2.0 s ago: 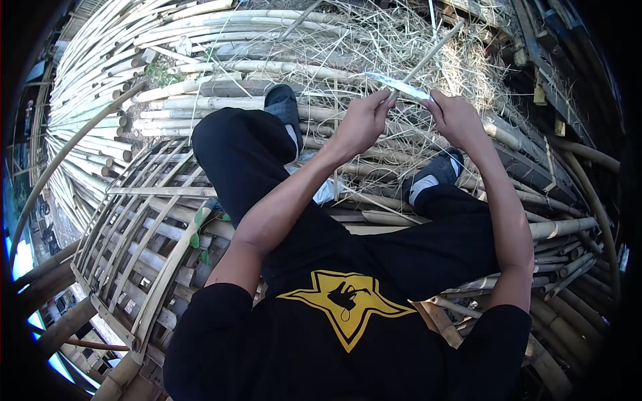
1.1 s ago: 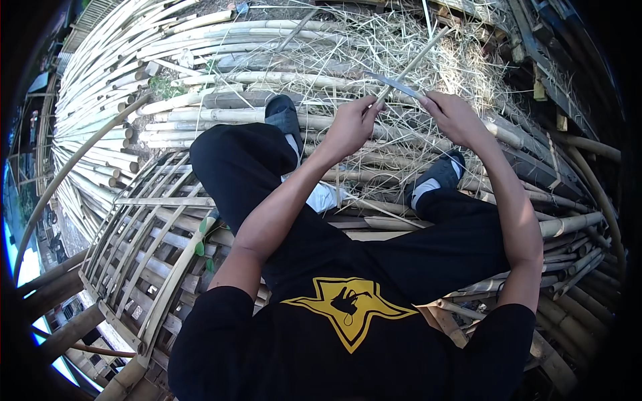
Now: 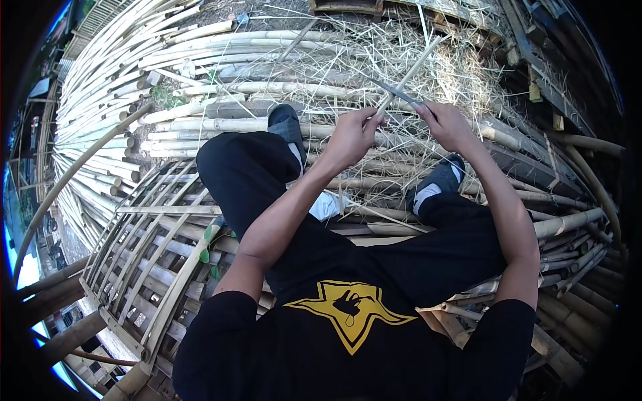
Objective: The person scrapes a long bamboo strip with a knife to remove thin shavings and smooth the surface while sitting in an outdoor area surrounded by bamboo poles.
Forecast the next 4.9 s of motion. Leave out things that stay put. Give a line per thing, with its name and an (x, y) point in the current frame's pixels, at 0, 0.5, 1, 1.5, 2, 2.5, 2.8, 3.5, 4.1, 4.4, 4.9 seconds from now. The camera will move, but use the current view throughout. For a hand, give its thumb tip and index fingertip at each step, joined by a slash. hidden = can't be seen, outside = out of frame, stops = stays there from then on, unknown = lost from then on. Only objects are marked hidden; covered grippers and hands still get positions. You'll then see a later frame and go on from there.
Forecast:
long thin bamboo strip: (383, 107) (380, 107) (382, 112) (380, 109) (379, 115) (394, 101) (381, 109) (398, 109) (387, 96) (388, 104) (371, 100)
knife with black handle: (405, 97) (493, 64) (405, 98) (445, 67) (444, 63) (430, 70) (489, 71) (472, 51) (393, 105) (390, 112) (471, 68)
left hand: (381, 118)/(381, 123) (377, 115)/(381, 126) (387, 114)/(386, 127) (380, 107)/(383, 127) (380, 108)/(378, 127) (389, 111)/(383, 119) (373, 121)/(369, 127) (396, 111)/(400, 130) (382, 115)/(383, 121) (384, 120)/(384, 119) (373, 112)/(367, 114)
right hand: (418, 107)/(429, 119) (495, 76)/(496, 90) (417, 103)/(433, 112) (456, 81)/(467, 100) (453, 74)/(462, 89) (445, 77)/(457, 92) (491, 72)/(496, 91) (447, 53)/(448, 62) (405, 118)/(415, 129) (402, 123)/(411, 127) (474, 76)/(477, 89)

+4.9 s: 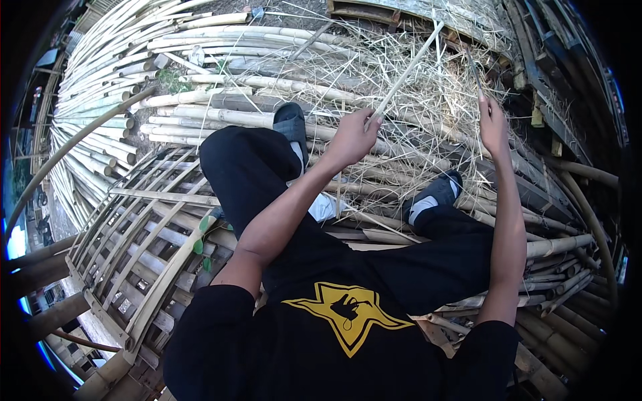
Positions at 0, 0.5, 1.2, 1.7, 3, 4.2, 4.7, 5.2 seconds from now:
long thin bamboo strip: (381, 108) (393, 117) (389, 114) (392, 120) (385, 118) (384, 116) (388, 122) (393, 117)
knife with black handle: (480, 88) (392, 122) (399, 118) (401, 123) (406, 114) (502, 98) (404, 123) (511, 85)
left hand: (382, 120)/(375, 122) (387, 132)/(380, 136) (386, 120)/(391, 130) (390, 123)/(394, 134) (385, 132)/(386, 138) (378, 134)/(378, 138) (384, 131)/(386, 143) (382, 134)/(384, 143)
right hand: (482, 96)/(483, 108) (405, 133)/(414, 144) (411, 133)/(421, 144) (413, 134)/(423, 146) (434, 118)/(441, 128) (499, 104)/(500, 119) (416, 129)/(426, 138) (502, 90)/(498, 108)

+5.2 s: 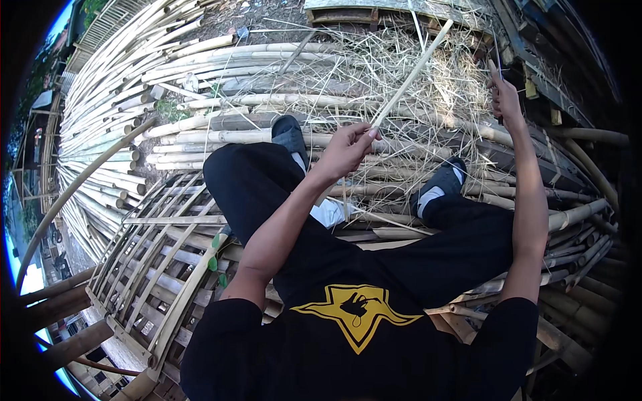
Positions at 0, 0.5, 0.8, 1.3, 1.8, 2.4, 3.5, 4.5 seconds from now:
long thin bamboo strip: (384, 113) (415, 125) (383, 155) (362, 158) (355, 178) (351, 171) (346, 168) (360, 157)
knife with black handle: (499, 62) (470, 58) (436, 72) (391, 129) (434, 101) (394, 117) (463, 76) (471, 78)
left hand: (376, 131)/(380, 141) (415, 132)/(419, 136) (406, 122)/(417, 133) (383, 135)/(388, 140) (381, 142)/(383, 149) (371, 135)/(372, 139) (363, 132)/(369, 142) (375, 126)/(383, 137)
right hand: (491, 70)/(490, 89) (450, 68)/(458, 83) (422, 84)/(432, 100) (405, 138)/(416, 143) (440, 103)/(451, 116) (403, 124)/(419, 136) (471, 83)/(478, 94) (467, 79)/(472, 96)

